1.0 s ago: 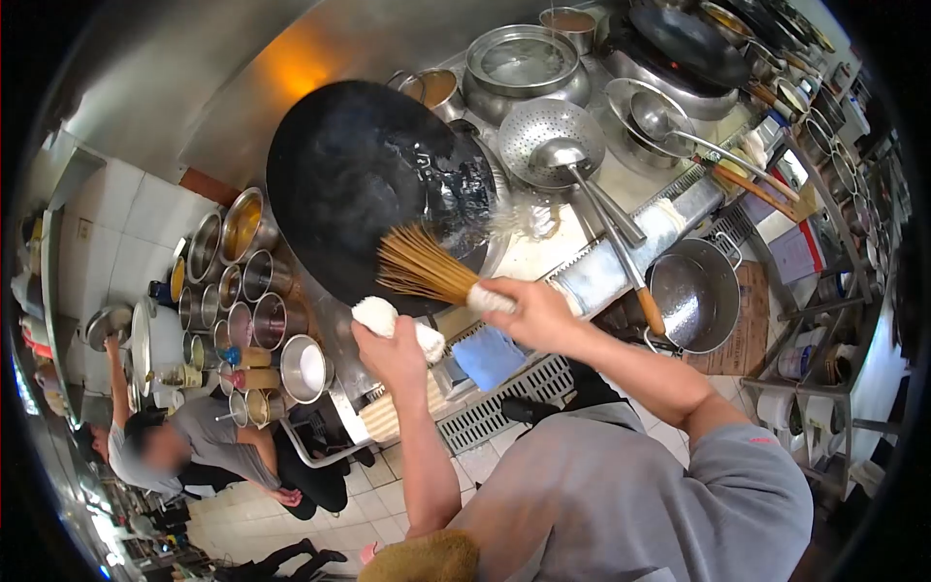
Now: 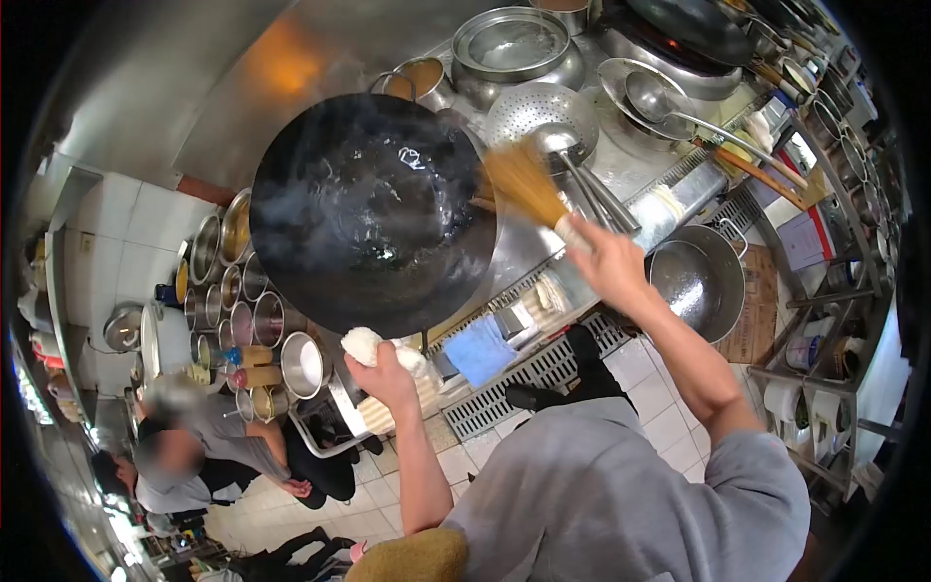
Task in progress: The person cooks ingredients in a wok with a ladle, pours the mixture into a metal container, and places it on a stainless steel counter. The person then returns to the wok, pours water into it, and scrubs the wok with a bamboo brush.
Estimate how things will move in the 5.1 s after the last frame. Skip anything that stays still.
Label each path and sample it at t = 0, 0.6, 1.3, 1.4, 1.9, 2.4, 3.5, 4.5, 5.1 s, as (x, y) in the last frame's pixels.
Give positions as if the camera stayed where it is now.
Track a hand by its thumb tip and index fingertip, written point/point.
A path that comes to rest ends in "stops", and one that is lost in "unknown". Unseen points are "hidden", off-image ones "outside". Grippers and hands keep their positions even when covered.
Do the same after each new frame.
black wok: (374, 212) (379, 250) (399, 229) (400, 227) (402, 220) stops
bamboo wok brush: (538, 196) (544, 218) stops
white cloth: (378, 351) (394, 358) (444, 285) (449, 295) (470, 338) (478, 338) (475, 351) stops
left hand: (382, 344)/(368, 334) (385, 345)/(385, 341) (419, 277)/(433, 268) (423, 286)/(440, 275) (486, 354)/(455, 326) (490, 356)/(463, 327) (566, 462)/(580, 439) (583, 473)/(582, 461) (674, 401)/(669, 390)
right hand: (567, 261)/(568, 228) (573, 259)/(574, 226) (581, 317)/(582, 306) (576, 336)/(578, 334) (556, 358)/(553, 341) (555, 345)/(550, 328) (615, 496)/(624, 481) (684, 504)/(689, 499) (731, 488)/(728, 489)

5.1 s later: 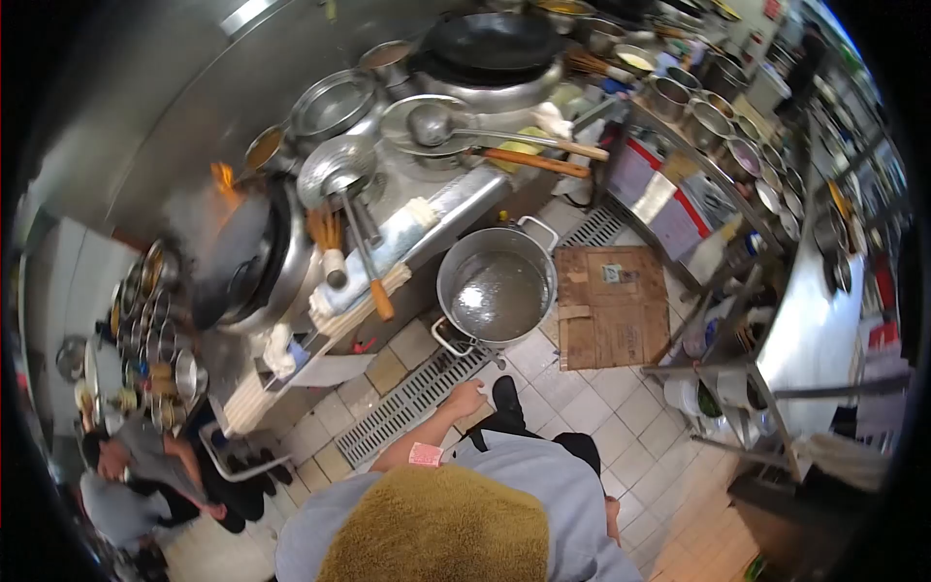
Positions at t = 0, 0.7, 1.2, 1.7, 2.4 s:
left hand: (482, 399)/(479, 390) (524, 486)/(517, 490) (574, 483)/(564, 487) (612, 494)/(611, 497) (613, 483)/(608, 485)
right hand: (601, 492)/(600, 493) (656, 323)/(655, 325) (622, 325)/(620, 324) (627, 330)/(626, 331) (621, 335)/(622, 333)

